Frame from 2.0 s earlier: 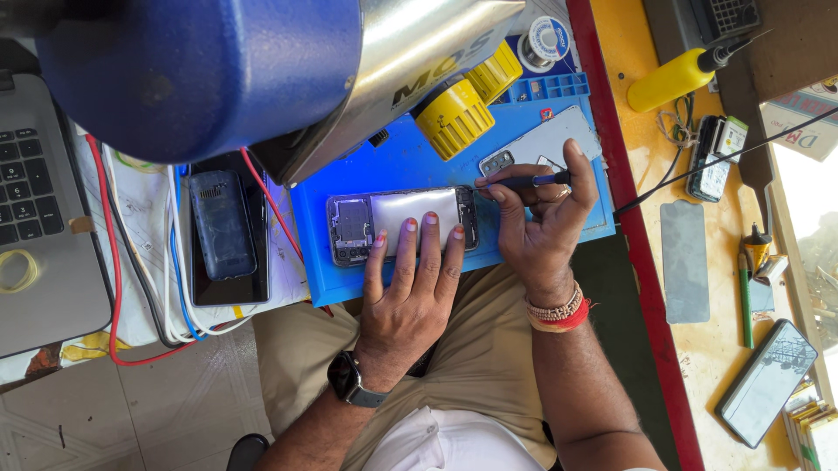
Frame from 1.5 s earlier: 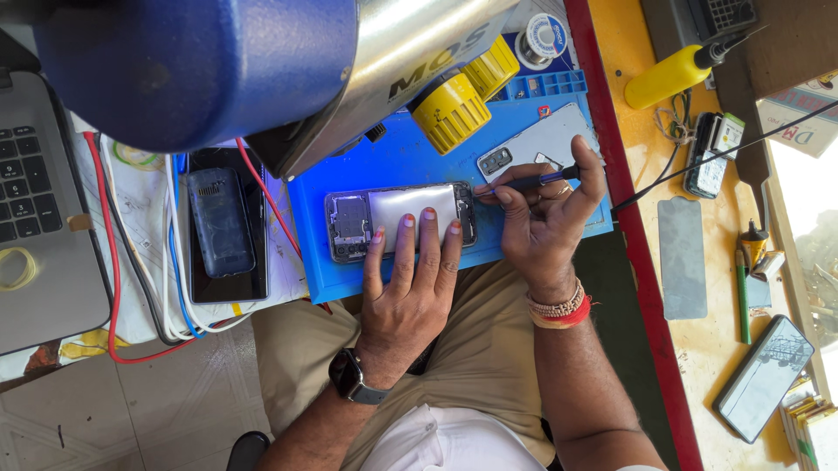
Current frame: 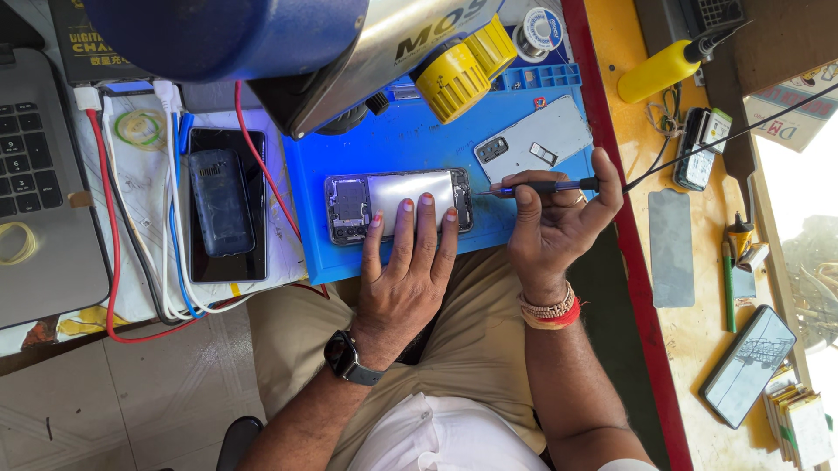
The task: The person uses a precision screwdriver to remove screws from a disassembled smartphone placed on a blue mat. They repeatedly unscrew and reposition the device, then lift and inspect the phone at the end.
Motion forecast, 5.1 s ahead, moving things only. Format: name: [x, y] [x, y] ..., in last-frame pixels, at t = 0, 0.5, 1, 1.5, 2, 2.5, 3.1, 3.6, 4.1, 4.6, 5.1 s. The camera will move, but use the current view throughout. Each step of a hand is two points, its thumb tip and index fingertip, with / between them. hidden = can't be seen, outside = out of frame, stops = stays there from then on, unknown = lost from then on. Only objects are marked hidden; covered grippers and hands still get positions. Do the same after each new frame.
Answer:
black and blue precision screwdriver: [537, 188] [534, 194] [532, 196] [533, 196] [530, 196] [528, 196] [507, 182] stops
right hand: [523, 185]/[595, 159] [517, 191]/[583, 161] [515, 191]/[583, 163] [516, 192]/[582, 165] [511, 193]/[576, 164] [509, 192]/[570, 162] [503, 181]/[533, 126] [499, 179]/[527, 123] [501, 178]/[529, 133] [490, 179]/[521, 127] [491, 181]/[519, 132]

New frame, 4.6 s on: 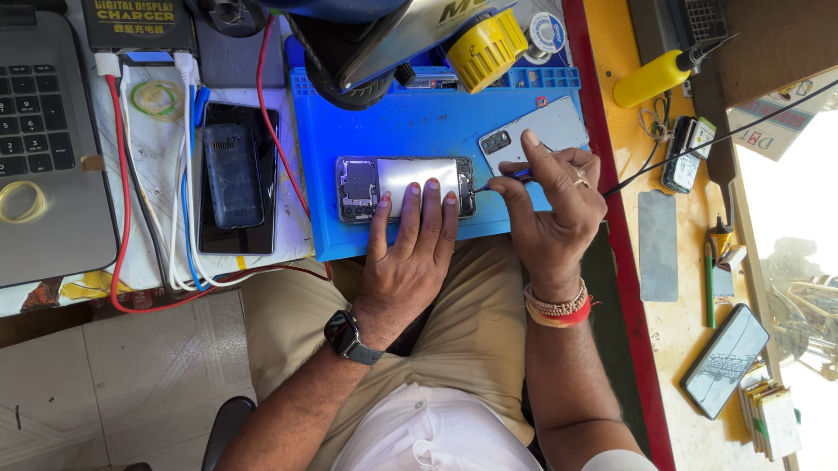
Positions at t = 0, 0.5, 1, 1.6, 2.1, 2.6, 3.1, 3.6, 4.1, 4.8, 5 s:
black and blue precision screwdriver: [513, 177] [512, 178] [579, 161] [559, 167] [562, 163] [537, 145] [535, 145] [532, 147] [533, 146] [532, 152] [529, 153]
right hand: [492, 175]/[526, 125] [493, 177]/[524, 130] [558, 156]/[650, 130] [537, 166]/[619, 132] [534, 161]/[624, 134] [505, 139]/[585, 102] [504, 141]/[583, 102] [501, 141]/[578, 104] [502, 142]/[580, 105] [503, 145]/[584, 113] [500, 146]/[579, 118]

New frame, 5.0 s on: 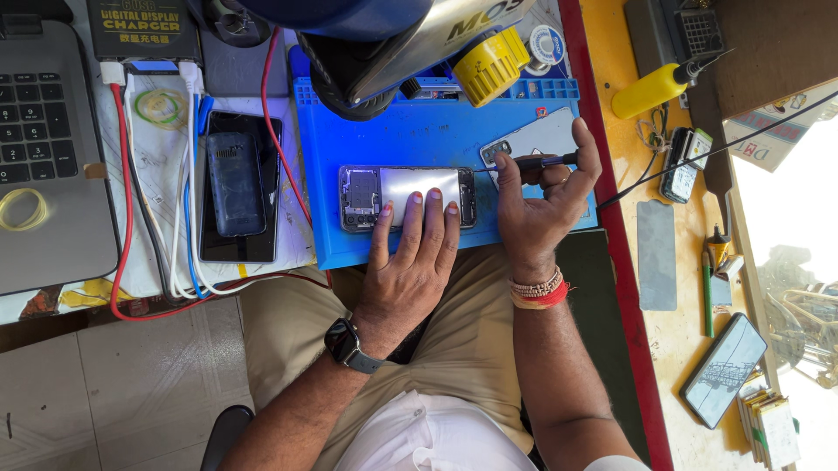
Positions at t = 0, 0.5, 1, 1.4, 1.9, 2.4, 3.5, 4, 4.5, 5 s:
opened smartphone with exposed silver battery: [407, 198] [408, 197] [409, 195] [409, 194] [410, 192] [410, 192] [402, 167] [387, 207] [345, 197] [367, 188]
black and blue precision screwdriver: [529, 162] [501, 157] [499, 150] [505, 138] [507, 141] [505, 142] [473, 175] [451, 238] [435, 284] [393, 310]
left hand: [442, 248]/[448, 207] [442, 248]/[447, 206] [442, 245]/[447, 204] [442, 243]/[449, 201] [442, 243]/[449, 201] [444, 244]/[448, 201] [418, 267]/[398, 240] [379, 230]/[376, 230] [314, 206]/[309, 177] [361, 241]/[340, 151]
right hand: [500, 155]/[578, 128] [490, 159]/[511, 111] [488, 142]/[505, 98] [487, 144]/[522, 89] [489, 140]/[521, 94] [498, 136]/[524, 92] [434, 208]/[453, 117] [389, 268]/[448, 182] [408, 279]/[425, 259] [382, 320]/[391, 300]

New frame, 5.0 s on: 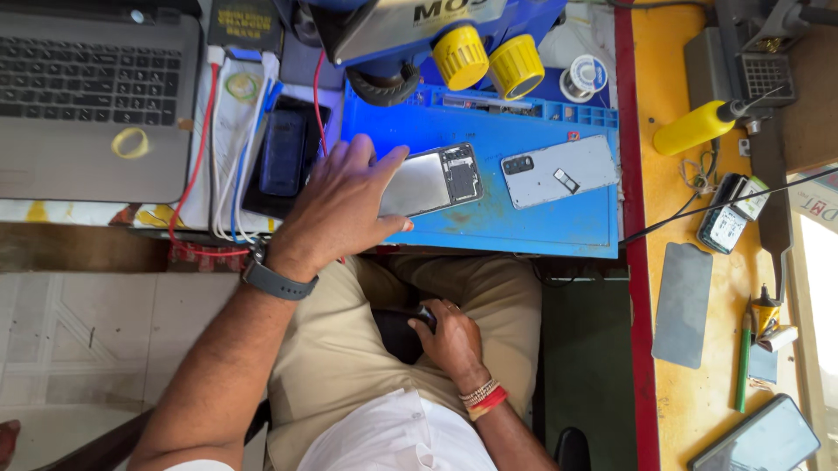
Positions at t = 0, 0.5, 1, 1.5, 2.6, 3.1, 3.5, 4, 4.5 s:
opened smartphone with exposed silver battery: [419, 183] [430, 194] [437, 190] [441, 194] [436, 201] stops
black and blue precision screwdriver: [427, 315] [427, 318] [448, 298] [616, 219] [604, 202] [607, 203] [564, 216] stops
left hand: [405, 230]/[402, 147] [409, 235]/[431, 158] [451, 273]/[457, 215] [469, 265]/[502, 211] [468, 276]/[490, 223] [467, 284]/[493, 222] [472, 280]/[474, 228] stops
right hand: [414, 322]/[427, 305] [414, 324]/[426, 308] [446, 306]/[448, 292] [603, 221]/[694, 210] [594, 203]/[660, 183] [600, 201]/[663, 188] [556, 214]/[626, 191] [552, 217]/[619, 193] [551, 216]/[613, 193]

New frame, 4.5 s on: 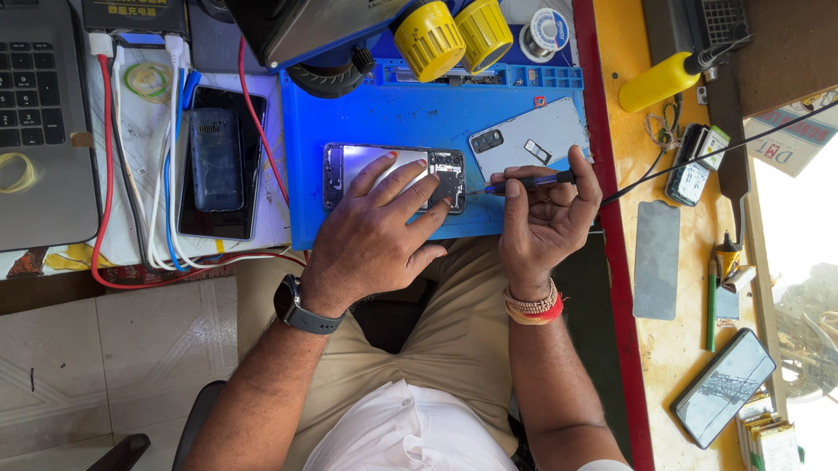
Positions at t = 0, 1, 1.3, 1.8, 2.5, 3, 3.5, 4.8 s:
black and blue precision screwdriver: [524, 183] [523, 168] [523, 171] [523, 171] [496, 152] stops
left hand: [443, 258]/[443, 206] [443, 257]/[448, 204] [443, 259]/[448, 204] [444, 259]/[448, 204] [444, 257]/[450, 204] [450, 256]/[455, 199] [437, 209]/[437, 155] [440, 228]/[447, 217]
right hand: [515, 180]/[576, 150] [513, 168]/[575, 141] [514, 171]/[576, 144] [514, 172]/[576, 144] [488, 157]/[514, 105] [487, 149]/[523, 88] [490, 145]/[514, 88] [481, 159]/[513, 98]

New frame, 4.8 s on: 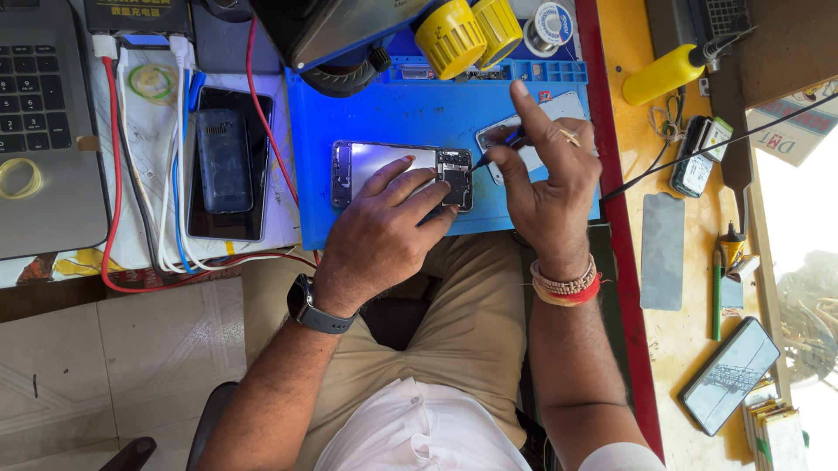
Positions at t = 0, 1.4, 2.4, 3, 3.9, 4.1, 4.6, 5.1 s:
black and blue precision screwdriver: [503, 147] [551, 167] [528, 180] [526, 182] [511, 181] [516, 179] [501, 174] [498, 173]
left hand: [444, 223]/[451, 213] [445, 219]/[451, 204] [448, 240]/[450, 208] [448, 240]/[452, 207] [447, 236]/[453, 206] [448, 240]/[456, 207] [447, 236]/[453, 204] [450, 230]/[456, 200]
right hand: [485, 153]/[516, 92] [525, 167]/[605, 132] [501, 175]/[582, 138] [499, 177]/[578, 140] [487, 180]/[519, 139] [492, 187]/[516, 134] [504, 174]/[522, 121] [507, 167]/[523, 116]

